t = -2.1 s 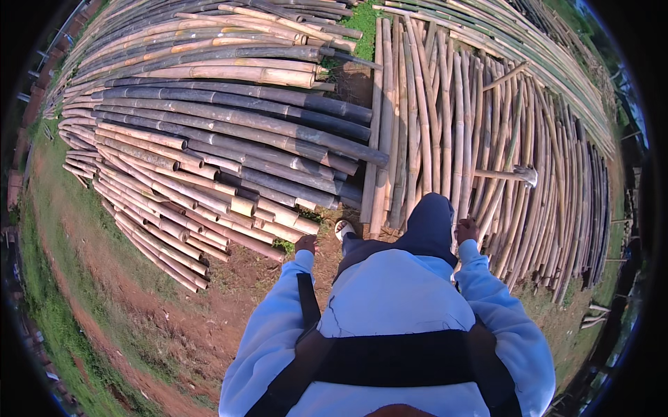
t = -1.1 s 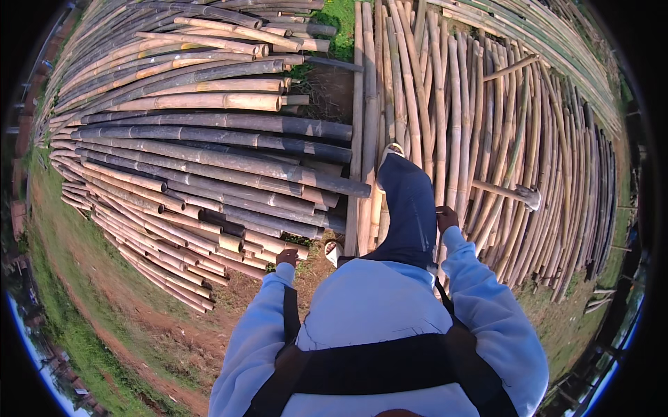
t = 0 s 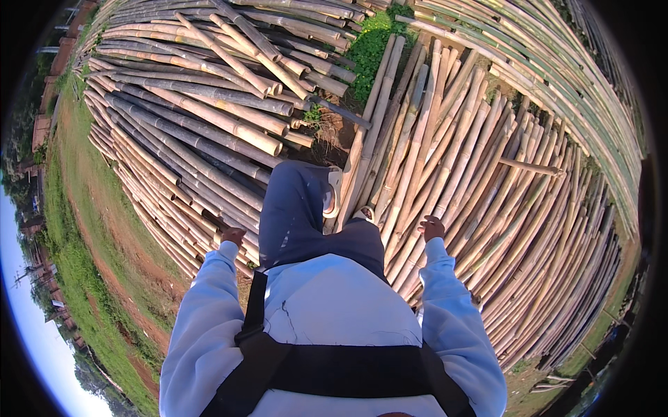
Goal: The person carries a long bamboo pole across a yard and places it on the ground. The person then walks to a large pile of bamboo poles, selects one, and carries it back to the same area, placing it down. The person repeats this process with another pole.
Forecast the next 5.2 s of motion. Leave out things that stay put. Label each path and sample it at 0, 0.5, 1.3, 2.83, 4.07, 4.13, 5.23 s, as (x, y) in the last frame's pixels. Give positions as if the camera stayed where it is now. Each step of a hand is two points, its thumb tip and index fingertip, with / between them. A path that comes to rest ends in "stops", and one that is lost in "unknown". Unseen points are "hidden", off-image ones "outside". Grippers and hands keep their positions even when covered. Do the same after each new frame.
short pale bamboo pole: (261, 55) (261, 55) (249, 48) (396, 67) hidden hidden hidden
short tan bamboo pole: (221, 52) (221, 52) (221, 52) (221, 52) (233, 62) (232, 60) (320, 13)
left hand: (242, 229)/(241, 230) (282, 150)/(281, 152) (298, 197)/(299, 196) (347, 90)/(341, 93) (270, 92)/(259, 101) (276, 90)/(268, 99) (317, 121)/(313, 124)
right hand: (425, 223)/(425, 217) (423, 162)/(423, 163) (304, 106)/(318, 96) (368, 214)/(383, 216) (359, 90)/(361, 83) (338, 84)/(341, 77) (401, 146)/(411, 137)

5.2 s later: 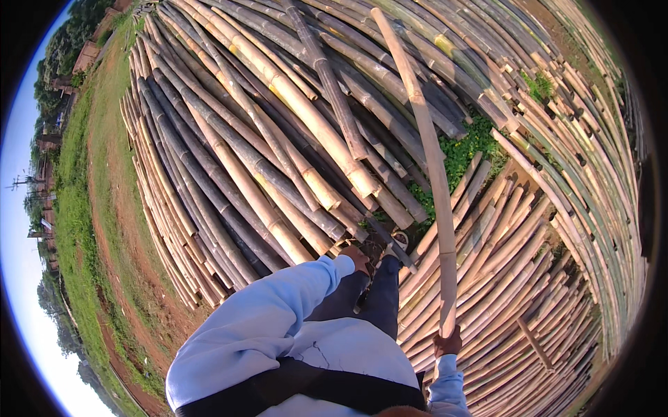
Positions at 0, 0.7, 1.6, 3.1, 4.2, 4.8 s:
short tan bamboo pole: (433, 156) (507, 334) hidden hidden hidden hidden
thin long mottled bamboo pole: (261, 125) (261, 125) (261, 125) (261, 125) (260, 136) (243, 99)
left hand: (366, 268)/(360, 264) (361, 243)/(362, 238) (316, 281)/(313, 274) (341, 298)/(339, 294) (353, 330)/(356, 327) (337, 314)/(339, 311)
right hand: (435, 334)/(448, 325) (400, 397)/(413, 400) (430, 252)/(440, 246) (445, 145)/(449, 130) (316, 198)/(332, 182) (323, 183)/(332, 175)

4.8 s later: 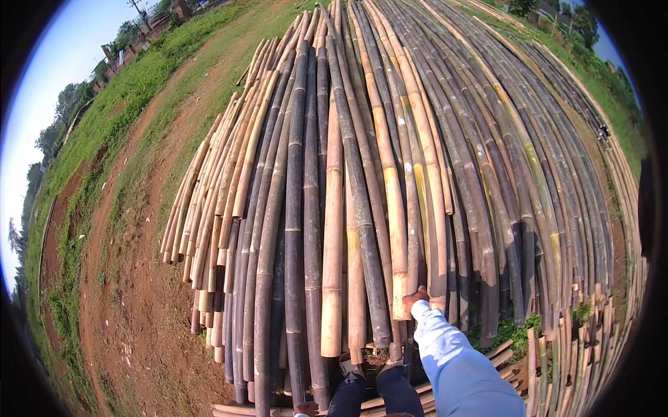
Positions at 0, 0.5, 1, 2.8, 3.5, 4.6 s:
thin long mottled bamboo pole: (406, 162) (484, 139) (481, 156) (457, 168) stops
long yellow-tan bamboo pole: (387, 162) (387, 162) (387, 162) (393, 193) (344, 150) (246, 137)
left hand: (313, 398)/(315, 395) (323, 389)/(324, 388) (323, 380)/(321, 377) (369, 360)/(366, 356) (321, 300)/(330, 302) (296, 297)/(263, 280)
right hand: (407, 291)/(415, 289) (524, 270)/(527, 271) (512, 280)/(517, 274) (391, 315)/(407, 310) (325, 304)/(332, 295) (404, 346)/(406, 340)

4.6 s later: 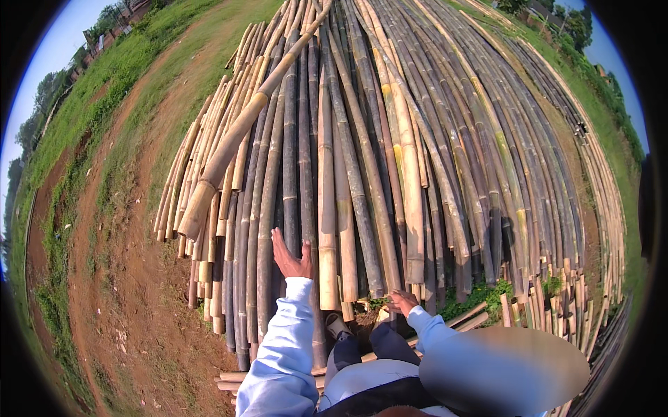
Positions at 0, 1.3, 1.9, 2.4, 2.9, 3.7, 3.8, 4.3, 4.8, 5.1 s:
thin long mottled bamboo pole: (428, 141) (428, 141) (428, 141) (428, 141) (442, 179) (424, 182) (424, 183) (382, 141) stops
thick long pale bamboo pole: (407, 146) (407, 146) (407, 146) (412, 187) (417, 186) (417, 186) (417, 186) (411, 199) (406, 198) (406, 184)
left hand: (306, 245)/(278, 232) (346, 306)/(340, 302) (338, 351)/(331, 348) (401, 295)/(389, 289) (411, 283)/(396, 281) (402, 260)/(402, 269) (401, 266)/(398, 274) (401, 267)/(399, 275) (395, 284)/(389, 287) (388, 294)/(383, 296)
right hand: (392, 294)/(393, 291) (425, 305)/(425, 305) (417, 302)/(421, 304) (419, 267)/(417, 278) (458, 254)/(470, 249) (438, 259)/(448, 253) (438, 259)/(446, 253) (432, 279)/(417, 288) (415, 284)/(407, 286) (416, 285)/(409, 284)

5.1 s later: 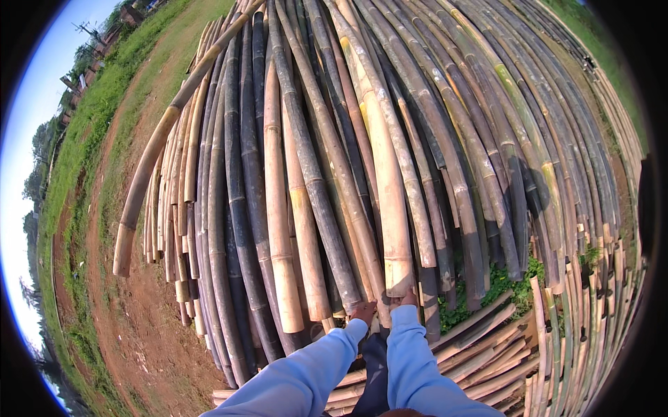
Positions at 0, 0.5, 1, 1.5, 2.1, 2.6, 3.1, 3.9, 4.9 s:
thin long mottled bamboo pole: (397, 141) (397, 141) (397, 141) (397, 141) (397, 141) (397, 141) (397, 141) (359, 147) (348, 202)
thick long pale bamboo pole: (382, 151) (390, 94) (369, 81) (235, 85) (162, 109) stops
long brown bamboo pole: (339, 172) (339, 172) (339, 172) (339, 172) (339, 172) (339, 172) (339, 172) (339, 172) (376, 241)
left hand: (376, 302)/(372, 303) (376, 286)/(381, 291) (399, 275)/(408, 274) (196, 280)/(225, 273) (110, 351)/(114, 346) (232, 355)/(228, 346) (284, 369)/(276, 363) (297, 354)/(294, 346) (363, 266)/(354, 271)
right hand: (412, 286)/(405, 285) (448, 280)/(443, 278) (426, 292)/(417, 287) (251, 246)/(260, 241) (81, 283)/(83, 276) (361, 329)/(362, 325) (376, 292)/(385, 292) (368, 264)/(379, 260) (380, 326)/(395, 314)

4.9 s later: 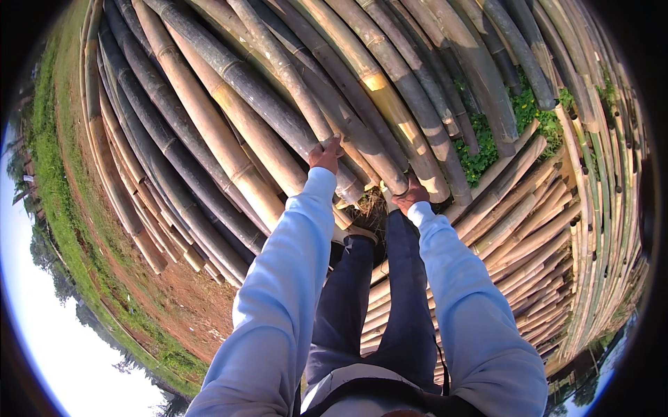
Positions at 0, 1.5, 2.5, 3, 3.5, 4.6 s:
thin long mottled bamboo pole: (284, 68) (315, 58) hidden hidden hidden hidden
thick grey and tan blotchy bamboo pole: (245, 83) (248, 109) (194, 34) (58, 131) (70, 74) hidden
long brown bamboo pole: (329, 99) (304, 88) hidden hidden hidden hidden
left hand: (337, 136)/(332, 145) (352, 208)/(345, 199) (378, 186)/(376, 183) (277, 299)/(280, 269) (310, 268)/(324, 245) (336, 277)/(330, 231)
right hand: (395, 199)/(407, 177) (382, 169)/(383, 172) (394, 204)/(386, 192) (270, 341)/(275, 321) (316, 310)/(312, 293) (339, 369)/(333, 357)

